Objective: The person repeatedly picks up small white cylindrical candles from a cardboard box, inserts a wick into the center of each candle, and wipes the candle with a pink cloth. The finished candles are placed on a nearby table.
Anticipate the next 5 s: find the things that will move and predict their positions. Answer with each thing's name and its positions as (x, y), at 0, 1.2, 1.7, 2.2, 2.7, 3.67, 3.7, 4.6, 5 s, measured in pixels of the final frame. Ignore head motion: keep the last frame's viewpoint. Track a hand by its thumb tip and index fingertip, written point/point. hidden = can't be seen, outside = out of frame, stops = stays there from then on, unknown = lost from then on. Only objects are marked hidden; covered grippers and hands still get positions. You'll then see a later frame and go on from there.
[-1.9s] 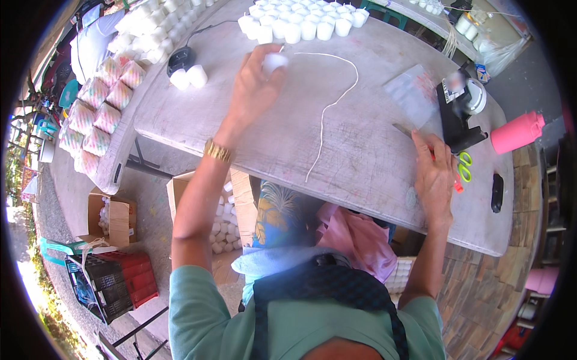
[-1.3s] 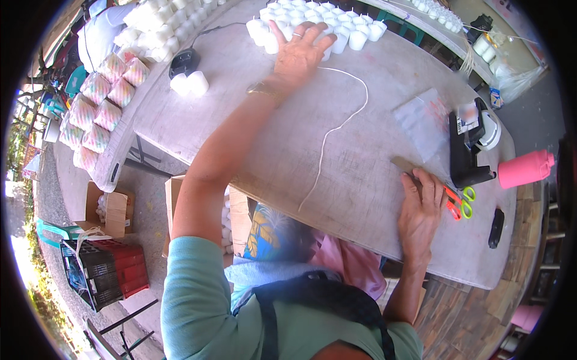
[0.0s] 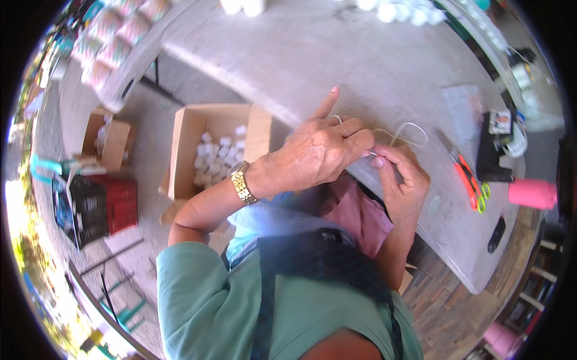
small white candle: hidden hidden (298, 152) (328, 151) (333, 170) (325, 176) (325, 177) (322, 179) (327, 174)
white wick string: (401, 130) (389, 157) (356, 157) (369, 158) (368, 172) (366, 161) (367, 161) (356, 189) (358, 193)
left hand: (350, 147)/(357, 146) (235, 164)/(236, 167) (294, 172)/(293, 126) (293, 129)/(337, 145) (339, 192)/(335, 144) (331, 186)/(340, 161) (329, 186)/(338, 161) (331, 211)/(328, 155) (334, 211)/(316, 124)
right hand: (380, 160)/(380, 146) (398, 152)/(398, 146) (354, 186)/(362, 184) (366, 187)/(374, 184) (363, 195)/(368, 192) (353, 197)/(352, 185) (354, 198)/(353, 185) (361, 192)/(365, 190) (358, 192)/(362, 189)

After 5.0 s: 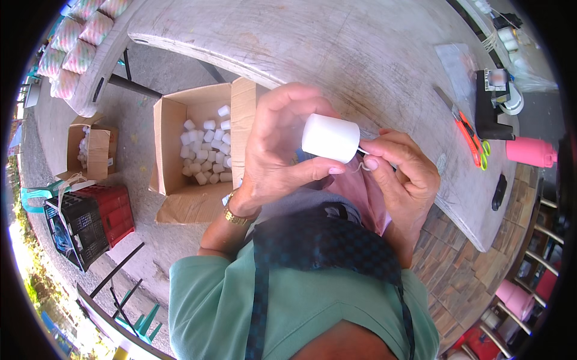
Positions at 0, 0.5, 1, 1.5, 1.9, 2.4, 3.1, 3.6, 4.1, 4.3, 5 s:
small white candle: (331, 139) (340, 140) (345, 140) (340, 150) (337, 147) (269, 141) (277, 144) (292, 156) (295, 152) (295, 141) (286, 116)
white wick string: (362, 157) (361, 167) (349, 176) (355, 135) (356, 132) (300, 184) (325, 158) (317, 207) (304, 207) (301, 205) (349, 175)
left hand: (343, 179)/(311, 84) (349, 180)/(317, 79) (358, 168)/(343, 90) (348, 165)/(343, 85) (352, 160)/(351, 94) (273, 133)/(264, 89) (281, 134)/(299, 120) (325, 162)/(325, 148) (305, 138)/(312, 134) (292, 139)/(304, 101) (293, 127)/(254, 70)
right hand: (366, 156)/(371, 151) (368, 160)/(374, 148) (360, 161)/(367, 152) (361, 141)/(360, 130) (363, 126)/(360, 122) (320, 146)/(322, 140) (325, 148)/(321, 141) (332, 152)/(323, 154) (336, 154)/(329, 152) (338, 150)/(329, 149) (350, 156)/(350, 158)

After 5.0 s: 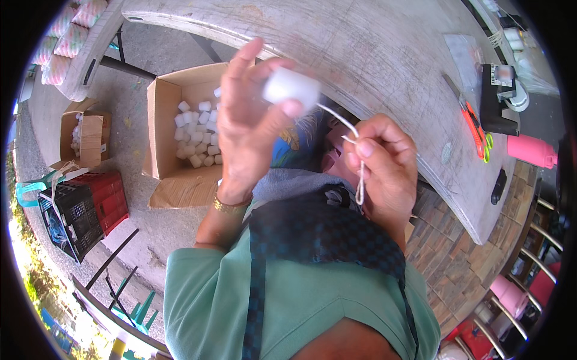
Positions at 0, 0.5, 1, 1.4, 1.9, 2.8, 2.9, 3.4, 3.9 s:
small white candle: (292, 91) (306, 99) (303, 97) (300, 98) (299, 99) (336, 125) (341, 136) (345, 150) (331, 146)
white wick string: (359, 157) (348, 124) (341, 115) (340, 116) (342, 121) (369, 73) (371, 72) (350, 83) (324, 82)
left hand: (300, 102)/(257, 42) (258, 84)/(297, 63) (281, 88)/(291, 58) (293, 101)/(286, 56) (308, 119)/(283, 59) (344, 129)/(337, 69) (353, 133)/(344, 73) (354, 145)/(363, 139) (362, 137)/(368, 122)
right hand: (359, 137)/(359, 139) (349, 123)/(360, 118) (351, 113)/(360, 112) (349, 115)/(358, 114) (353, 128)/(355, 117) (369, 129)/(375, 118) (360, 131)/(364, 120) (399, 120)/(404, 116) (381, 125)/(388, 126)

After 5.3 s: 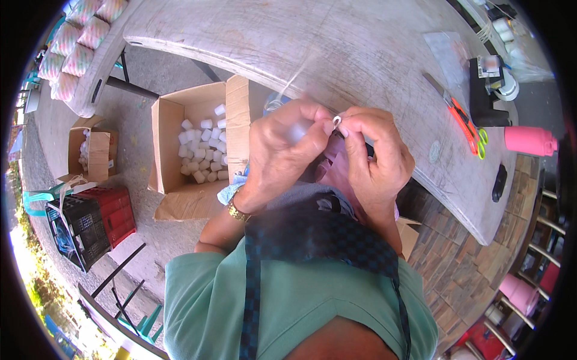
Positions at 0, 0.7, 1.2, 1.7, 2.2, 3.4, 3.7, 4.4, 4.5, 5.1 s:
small white candle: (298, 132) (298, 135) (303, 147) (306, 155) (295, 147) (300, 148) (304, 147) (293, 144) (293, 144) (298, 137)
white wick string: (336, 121) (341, 123) (346, 131) (349, 136) (336, 135) (350, 135) (358, 138) (348, 131) (348, 131) (344, 109)
left hand: (328, 125)/(324, 122) (328, 128)/(335, 125) (331, 140)/(344, 127) (327, 151)/(347, 139) (322, 136)/(328, 131) (321, 133)/(328, 129) (333, 137)/(333, 133) (322, 130)/(322, 128) (323, 131)/(324, 129) (326, 126)/(326, 119)
right hand: (343, 126)/(349, 117) (343, 121)/(349, 119) (352, 126)/(357, 124) (367, 116)/(369, 118) (344, 140)/(352, 130) (368, 140)/(376, 130) (375, 136)/(379, 131) (375, 131)/(379, 127) (374, 129)/(379, 128) (353, 137)/(366, 116)

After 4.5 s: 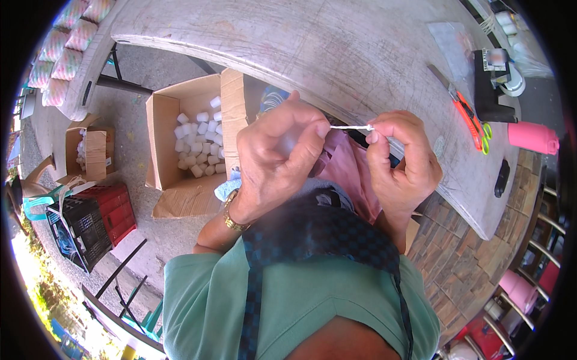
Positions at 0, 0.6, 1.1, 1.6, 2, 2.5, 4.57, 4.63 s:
small white candle: (288, 142) (293, 135) (311, 125) (267, 117) (304, 127) (326, 156) (300, 155) (269, 121)
white wick string: (348, 128) (343, 104) (294, 80) (365, 125) (363, 146) (386, 154) (375, 139) (348, 121)
left hand: (321, 128)/(322, 126) (323, 123)/(324, 115) (336, 154)/(294, 50) (298, 134)/(283, 85) (329, 156)/(321, 94) (316, 167)/(342, 123) (279, 166)/(317, 119) (249, 141)/(288, 97)
right hand: (376, 125)/(382, 125) (353, 134)/(367, 112) (308, 157)/(307, 131) (387, 133)/(388, 132) (412, 152)/(416, 132) (410, 164)/(394, 172) (414, 162)/(405, 146) (405, 170)/(401, 153)

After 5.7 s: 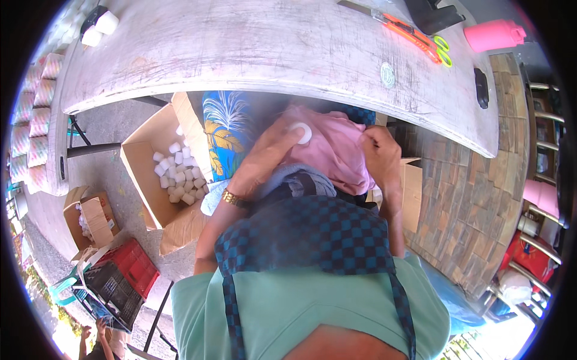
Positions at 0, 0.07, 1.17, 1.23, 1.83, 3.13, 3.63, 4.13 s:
small white candle: (300, 133) (290, 127) (220, 103) (271, 62) (283, 160) (283, 204) (293, 211) (278, 205)
white wick string: hidden hidden hidden hidden (305, 114) (278, 103) (318, 100) (290, 103)
pink cloth: (335, 146) (339, 149) (370, 177) (351, 161) (344, 150) (328, 155) (339, 162) (341, 157)
left hand: (294, 126)/(300, 123) (285, 123)/(295, 119) (102, 226)/outside (253, 86)/(274, 12) (251, 162)/(305, 126) (253, 208)/(317, 196) (267, 228)/(317, 187) (240, 222)/(298, 221)
right hand: (366, 136)/(367, 133) (374, 134)/(371, 134) (465, 209)/(454, 207) (425, 179)/(414, 176) (268, 145)/(270, 124) (266, 141)/(260, 122) (259, 142)/(254, 124) (256, 157)/(251, 138)

